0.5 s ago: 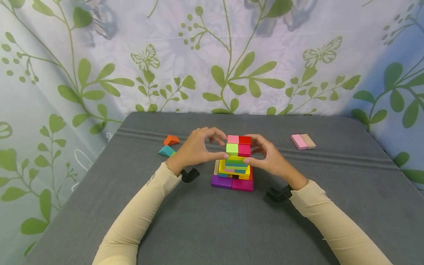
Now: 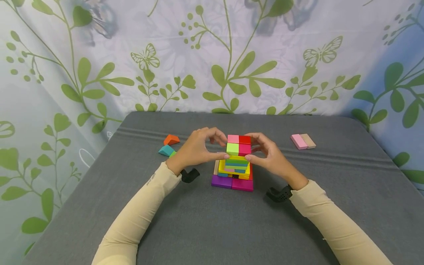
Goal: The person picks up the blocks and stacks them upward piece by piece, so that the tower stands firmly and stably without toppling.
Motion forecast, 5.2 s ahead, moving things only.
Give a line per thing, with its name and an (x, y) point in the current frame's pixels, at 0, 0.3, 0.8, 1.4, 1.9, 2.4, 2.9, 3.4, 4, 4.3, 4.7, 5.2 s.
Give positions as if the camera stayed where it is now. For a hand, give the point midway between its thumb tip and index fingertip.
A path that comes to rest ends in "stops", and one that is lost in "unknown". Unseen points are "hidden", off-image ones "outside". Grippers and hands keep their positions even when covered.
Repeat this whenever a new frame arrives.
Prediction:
red square block: hidden (198, 158) (198, 158) (214, 136) (229, 132) (233, 136) stops
green square block: (190, 152) (190, 152) (190, 152) (190, 152) (190, 152) (190, 152) (190, 152) (190, 152) (192, 151) (204, 155) (207, 150) (214, 131)
left hand: (229, 150) (215, 144) (200, 157) (217, 138) (233, 134) (237, 138) (232, 130) (203, 141) (197, 153) (209, 157) (212, 152) (220, 129)

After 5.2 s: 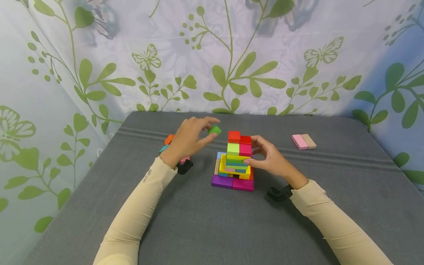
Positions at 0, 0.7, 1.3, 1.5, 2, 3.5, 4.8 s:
green square block: (215, 131) (247, 132) (247, 136) stops
pink square block: (185, 159) hidden hidden hidden hidden (185, 159) (229, 146)
left hand: (221, 130) (255, 135) (254, 138) (243, 136) (233, 137) (187, 156) (230, 148)
right hand: (248, 152) (247, 151) (247, 151) (248, 151) (256, 139) (247, 150) (248, 150)

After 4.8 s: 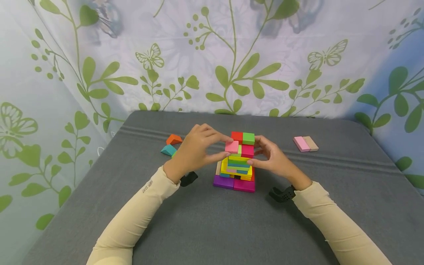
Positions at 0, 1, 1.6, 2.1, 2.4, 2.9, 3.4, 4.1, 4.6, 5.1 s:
green square block: (177, 155) (177, 155) (177, 155) (180, 155) (198, 152) (230, 132) (249, 147) stops
left hand: (232, 149) (236, 147) (190, 143) (179, 160) (201, 155) (233, 136) (252, 147) (237, 141) (235, 145) (235, 160)
right hand: (250, 151) (250, 151) (250, 152) (250, 151) (250, 152) (250, 151) (250, 151) (255, 143) (277, 132) (307, 142)

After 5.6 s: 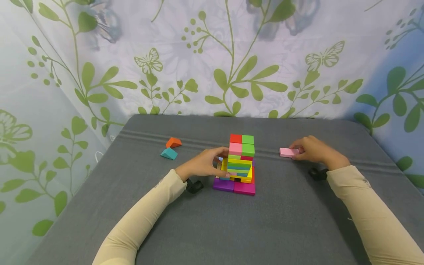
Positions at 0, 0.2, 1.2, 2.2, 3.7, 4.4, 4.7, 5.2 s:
pink rectangular block: (289, 152) (282, 148) (241, 135) stops
plain wooden rectangular block: (310, 144) (310, 144) (310, 144) (310, 144) (252, 141) (242, 147) stops
left hand: (234, 164) (234, 165) (235, 165) (234, 165) (234, 166) (234, 166) (234, 166) (217, 156)
right hand: (296, 154) (288, 151) (248, 137) (310, 135) (262, 144) (252, 150) (253, 149) (259, 143)

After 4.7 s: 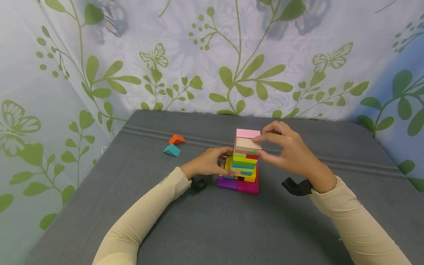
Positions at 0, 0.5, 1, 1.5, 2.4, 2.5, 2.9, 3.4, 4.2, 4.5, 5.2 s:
teal triangular block: (172, 150) (172, 150) (174, 151) (179, 149) (239, 125) (244, 127) (249, 130) stops
orange triangular block: (177, 139) (177, 139) (177, 139) (177, 139) (177, 139) (177, 139) (177, 139) (177, 139) (177, 139) (179, 141) (197, 132)
left hand: (239, 165) (222, 155) (180, 147) (181, 148) (240, 124) (246, 126) (254, 129) (257, 129) (195, 124) (182, 133) (196, 133)

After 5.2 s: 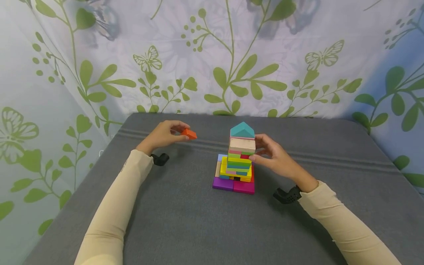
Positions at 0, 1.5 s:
orange triangular block: (189, 133) (246, 142)
left hand: (191, 134) (248, 143)

